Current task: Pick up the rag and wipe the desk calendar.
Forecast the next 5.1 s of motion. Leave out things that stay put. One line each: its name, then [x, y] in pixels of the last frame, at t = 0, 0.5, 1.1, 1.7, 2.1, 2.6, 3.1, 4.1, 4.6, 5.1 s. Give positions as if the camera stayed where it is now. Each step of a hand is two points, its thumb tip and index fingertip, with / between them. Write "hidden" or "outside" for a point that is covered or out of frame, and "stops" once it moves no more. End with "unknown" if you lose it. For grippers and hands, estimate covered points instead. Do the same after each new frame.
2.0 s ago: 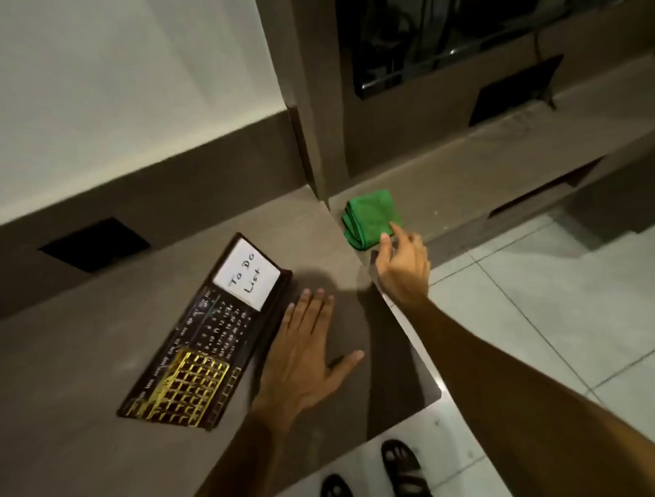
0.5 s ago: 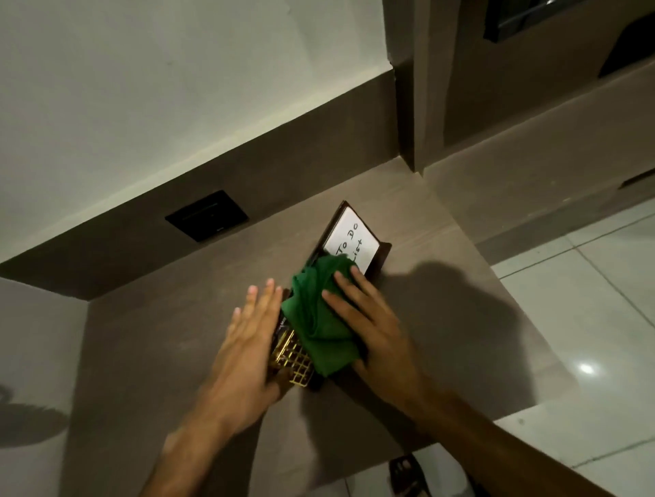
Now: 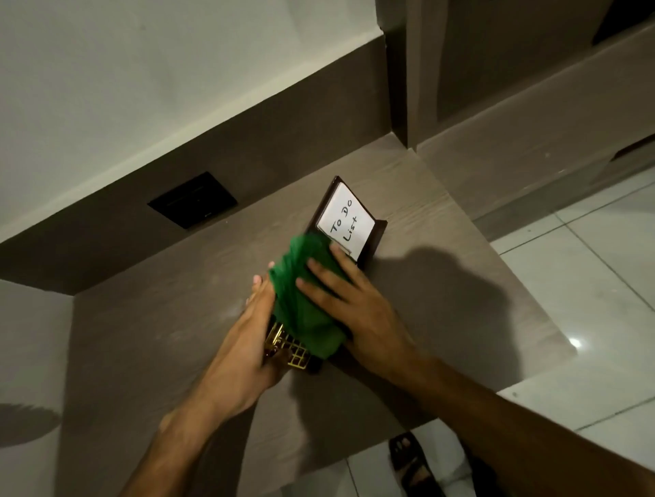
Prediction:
green rag: [307, 294] [328, 293] [345, 284] [357, 283] [374, 238] [352, 272] [350, 275] [329, 344] [362, 273] [365, 272]
right hand: [326, 311]/[302, 275] [337, 309]/[325, 268] [353, 304]/[342, 264] [360, 310]/[353, 278] [377, 256]/[380, 237] [363, 307]/[354, 275] [354, 304]/[347, 282] [358, 346]/[323, 311] [359, 321]/[354, 274] [365, 313]/[356, 288]

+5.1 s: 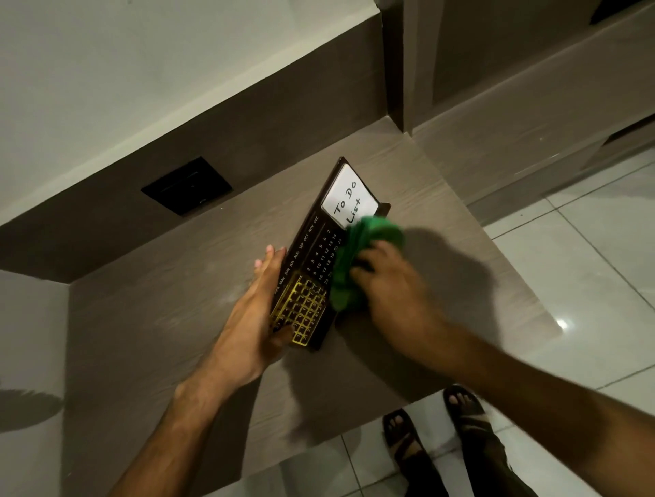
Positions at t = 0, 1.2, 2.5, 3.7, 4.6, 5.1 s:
green rag: [361, 256] [395, 209] [345, 317] [328, 240] [363, 231] [342, 240]
right hand: [362, 297]/[352, 272] [395, 241]/[379, 206] [334, 349]/[320, 332] [335, 284]/[305, 247] [376, 272]/[350, 233] [353, 256]/[336, 227]

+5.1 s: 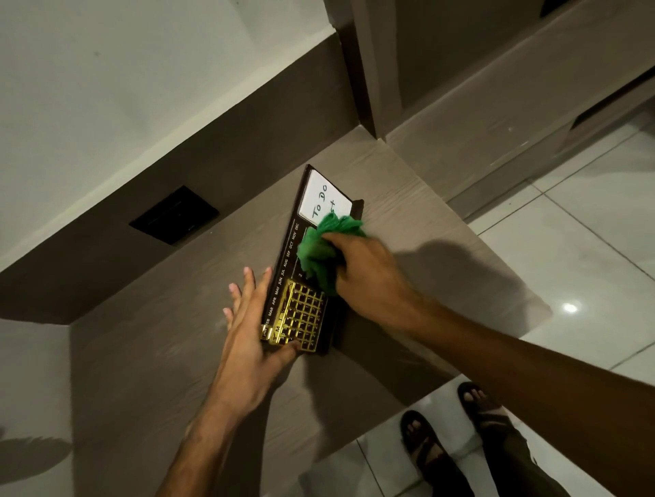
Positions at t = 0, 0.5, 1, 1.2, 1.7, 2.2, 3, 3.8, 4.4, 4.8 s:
green rag: [325, 249] [315, 217] [349, 199] [337, 266] [363, 196] [366, 226] [350, 296] [311, 306] [286, 251] [352, 199]
right hand: [338, 263]/[318, 237] [327, 243]/[305, 212] [373, 209]/[348, 179] [363, 295]/[333, 270] [377, 224]/[355, 192] [374, 249]/[360, 230] [340, 372]/[327, 338] [346, 333]/[313, 321] [334, 265]/[293, 254] [382, 233]/[350, 197]

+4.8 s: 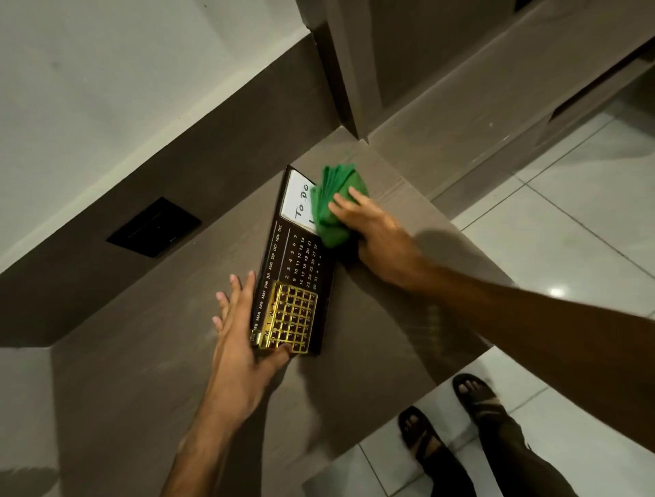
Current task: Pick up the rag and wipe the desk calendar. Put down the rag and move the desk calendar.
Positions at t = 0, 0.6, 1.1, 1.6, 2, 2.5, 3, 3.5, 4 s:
green rag: [337, 203] [322, 343] [457, 161] [411, 156] [405, 152] [411, 150] stops
brown and gold desk calendar: [295, 263] [295, 263] [295, 263] [295, 263] [295, 263] [295, 263] [301, 258] [255, 312] [236, 284]
left hand: [287, 348]/[248, 271] [289, 349]/[244, 273] [426, 252]/[375, 197] [435, 257]/[390, 219] [433, 259]/[390, 220] [431, 257]/[382, 212] [325, 329]/[244, 258] [250, 340]/[131, 334] [227, 332]/[134, 315]
right hand: [369, 236]/[335, 201] [361, 362]/[316, 335] [475, 183]/[459, 144] [430, 190]/[409, 154] [427, 183]/[408, 154] [390, 182]/[372, 158] [335, 247]/[317, 176] [340, 317]/[316, 250] [303, 281]/[284, 231]

